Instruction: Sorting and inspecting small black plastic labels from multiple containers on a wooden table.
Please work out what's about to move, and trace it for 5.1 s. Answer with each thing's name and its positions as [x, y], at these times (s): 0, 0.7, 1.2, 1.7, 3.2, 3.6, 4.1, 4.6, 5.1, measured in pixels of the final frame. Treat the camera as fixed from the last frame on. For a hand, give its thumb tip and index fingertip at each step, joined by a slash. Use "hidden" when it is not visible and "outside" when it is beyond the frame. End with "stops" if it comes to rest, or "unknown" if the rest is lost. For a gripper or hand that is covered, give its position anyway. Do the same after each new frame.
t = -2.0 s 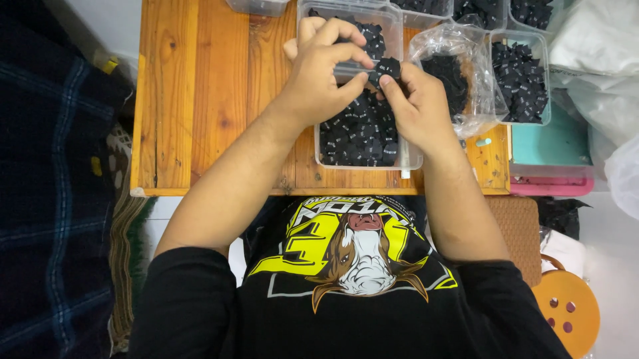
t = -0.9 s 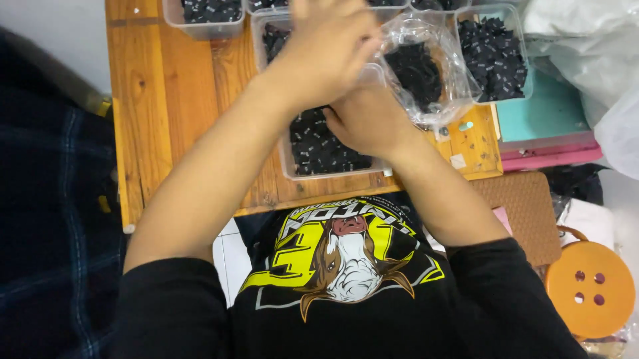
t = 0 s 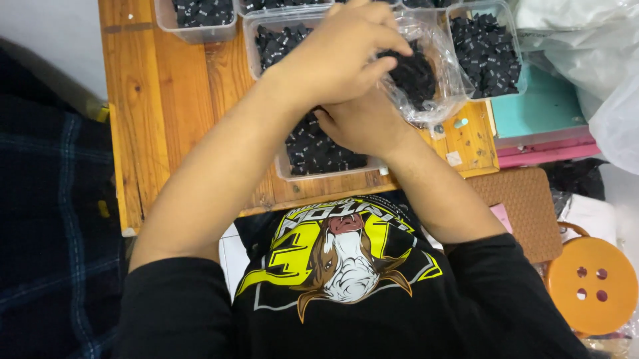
left hand: [394, 65]/[407, 55] [304, 87]/[305, 88] [302, 80]/[300, 84] [295, 47]/[298, 45] [308, 50]/[311, 36] [305, 84]/[314, 70] [310, 84]/[314, 80] [316, 89]/[315, 88] [308, 75]/[308, 73]
right hand: [323, 108]/[323, 102] [325, 96]/[349, 107] [325, 99]/[343, 111] [326, 101]/[342, 114] [325, 102]/[348, 113] [328, 91]/[341, 107] [324, 98]/[335, 114] stops

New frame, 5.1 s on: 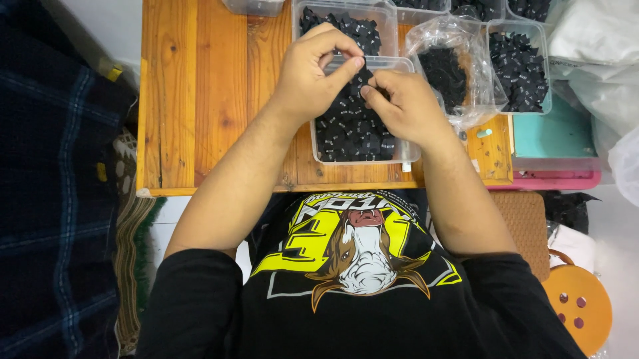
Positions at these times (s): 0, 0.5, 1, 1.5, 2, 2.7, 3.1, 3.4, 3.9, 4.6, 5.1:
left hand: [359, 59]/[362, 57] [353, 39]/[359, 35] [357, 68]/[364, 65] [355, 47]/[359, 45] [356, 53]/[368, 47] [358, 71]/[360, 71] [359, 62]/[360, 64] [355, 34]/[358, 35] [348, 46]/[361, 45] [344, 43]/[357, 42] [343, 42]/[354, 41]
right hand: [365, 89]/[372, 105] [365, 91]/[374, 106] [364, 91]/[371, 106] [363, 93]/[375, 106] [362, 94]/[379, 108] [363, 93]/[379, 107] [363, 93]/[376, 105] [362, 95]/[375, 105] [354, 112]/[359, 99] [347, 159]/[326, 96] [358, 119]/[358, 110]

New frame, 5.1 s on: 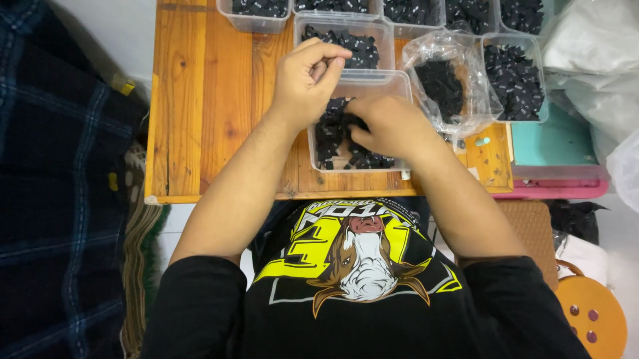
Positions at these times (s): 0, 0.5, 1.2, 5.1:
left hand: [340, 57]/[351, 57] [340, 79]/[348, 85] [352, 89]/[348, 92] [352, 123]/[346, 117]
right hand: [357, 129]/[357, 121] [362, 102]/[369, 102] [344, 130]/[346, 104] [598, 254]/[586, 224]

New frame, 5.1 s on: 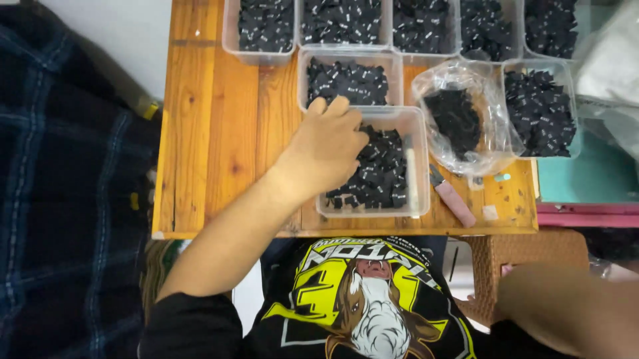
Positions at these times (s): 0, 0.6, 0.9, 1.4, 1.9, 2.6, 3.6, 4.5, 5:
left hand: [356, 159]/[350, 152] [358, 148]/[357, 145] [357, 129]/[358, 130] [348, 91]/[353, 77] [348, 145]/[363, 130] [341, 127]/[349, 106] [356, 130]/[352, 129] [356, 125]/[357, 122] [361, 136]/[349, 135]
right hand: [634, 317]/[621, 279] [360, 161]/[362, 133] [372, 141]/[369, 134] [362, 161]/[366, 149] [362, 148]/[363, 141] [362, 146]/[365, 144] [369, 142]/[379, 144] stops

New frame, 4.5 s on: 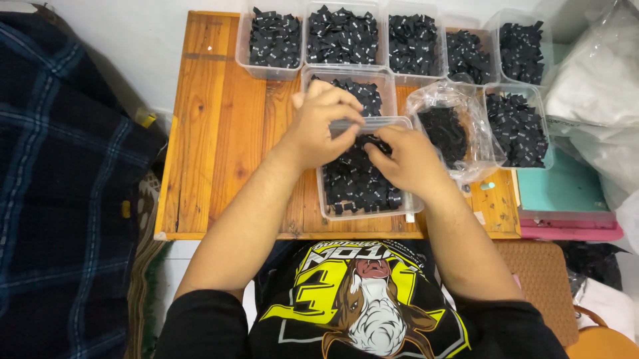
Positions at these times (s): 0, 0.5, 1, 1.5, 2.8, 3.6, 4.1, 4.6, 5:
left hand: [361, 129]/[362, 126] [365, 138]/[354, 139] [348, 108]/[345, 114] [360, 130]/[357, 130] [360, 129]/[355, 128] [352, 115]/[350, 119] [370, 142]/[363, 140] [367, 135]/[358, 138] [369, 137]/[356, 139]

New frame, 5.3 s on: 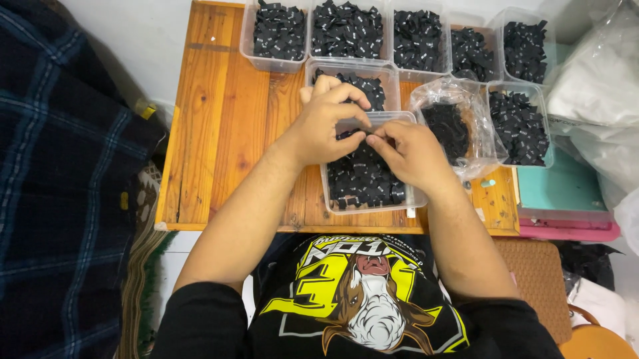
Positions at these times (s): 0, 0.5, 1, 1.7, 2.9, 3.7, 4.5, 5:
handful of small black labels: hidden [336, 106] hidden hidden [323, 97] [333, 122] [323, 108] [319, 104]
left hand: [375, 135]/[367, 131] [355, 106]/[356, 109] [372, 128]/[366, 128] [374, 146]/[379, 142] [346, 93]/[349, 80] [350, 108]/[353, 113] [332, 103]/[342, 97] [332, 98]/[341, 96]
right hand: [371, 139]/[373, 143] [367, 145]/[372, 146] [373, 145]/[372, 128] [371, 149]/[382, 126] [363, 147]/[369, 138] [368, 153]/[358, 155] [362, 189]/[349, 153] [363, 161]/[368, 168]

